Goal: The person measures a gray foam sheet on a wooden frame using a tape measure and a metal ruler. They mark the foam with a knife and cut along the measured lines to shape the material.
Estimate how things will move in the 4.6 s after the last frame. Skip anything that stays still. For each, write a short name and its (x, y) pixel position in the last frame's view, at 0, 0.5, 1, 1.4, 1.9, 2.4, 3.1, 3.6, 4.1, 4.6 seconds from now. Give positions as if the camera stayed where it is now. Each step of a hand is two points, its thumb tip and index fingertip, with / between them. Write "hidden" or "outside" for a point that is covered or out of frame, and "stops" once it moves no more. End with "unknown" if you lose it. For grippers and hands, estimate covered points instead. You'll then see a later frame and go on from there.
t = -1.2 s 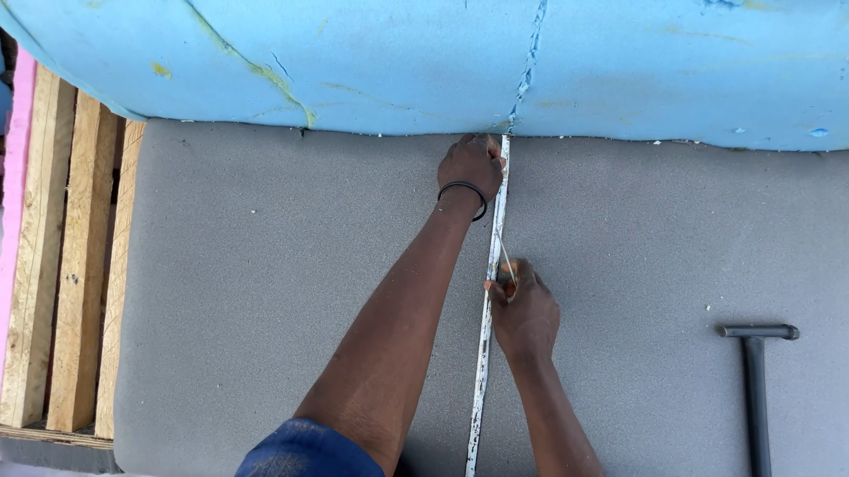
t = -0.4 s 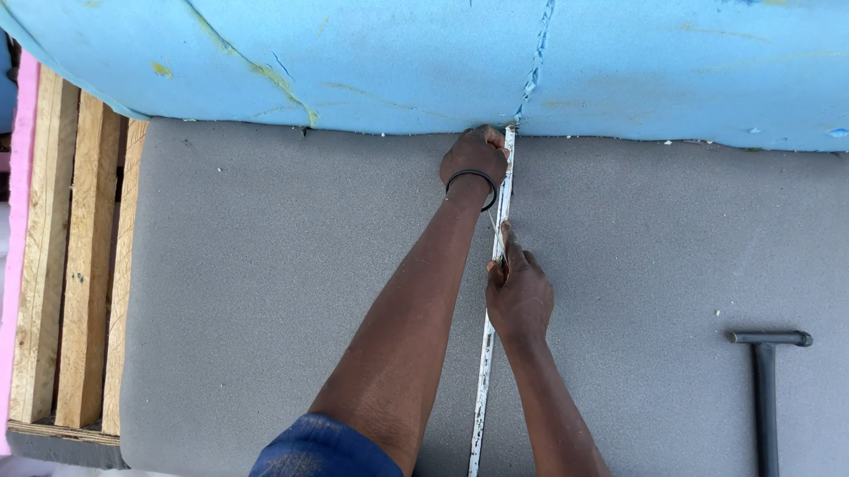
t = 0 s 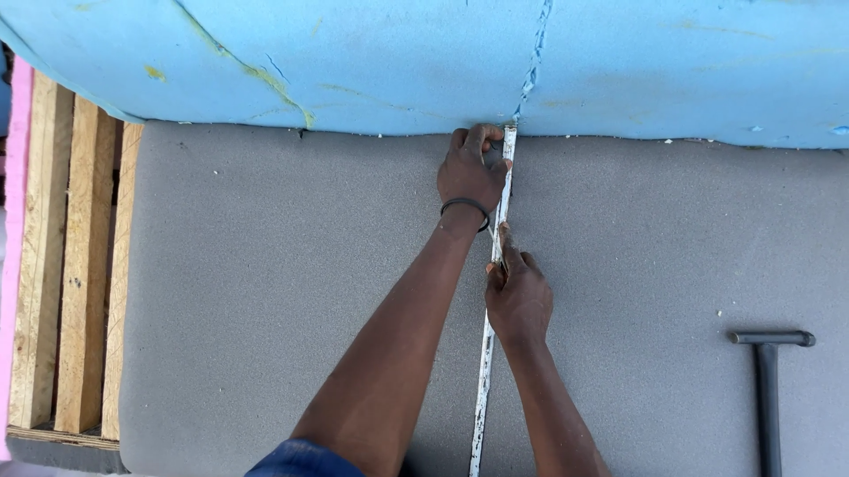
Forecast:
tape measure with yellow case and white blade: (490, 318) (492, 333) (494, 340) (493, 356) (487, 368) (489, 357) (490, 374) stops
thin metal knife: (500, 252) (499, 266) (505, 258) (585, 307) outside outside (527, 404) (555, 300) (529, 239) (541, 241)
left hand: (507, 158)/(502, 135) (450, 241)/(461, 214) (486, 441)/(498, 347) (487, 432)/(499, 341) (481, 427)/(492, 336) (482, 438)/(494, 341) (483, 447)/(494, 347) (486, 460)/(499, 358) stops
right hand: (492, 268)/(501, 243) (498, 274)/(507, 233) (497, 266)/(510, 227) (542, 322)/(559, 299) outside outside (542, 444)/(537, 423) (557, 343)/(563, 315) (537, 282)/(543, 241) (540, 256)/(548, 228)

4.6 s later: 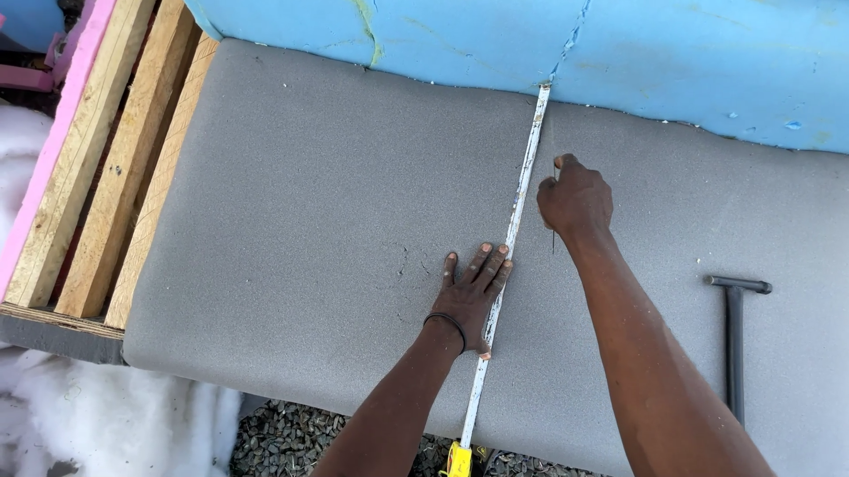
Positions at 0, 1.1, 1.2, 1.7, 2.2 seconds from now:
thin metal knife: (554, 170) (551, 170) (551, 189) (513, 345) (487, 463)
right hand: (554, 178)/(561, 162) (551, 181)/(554, 155) (549, 200)/(551, 174) (511, 373)/(517, 333) outside/(496, 443)

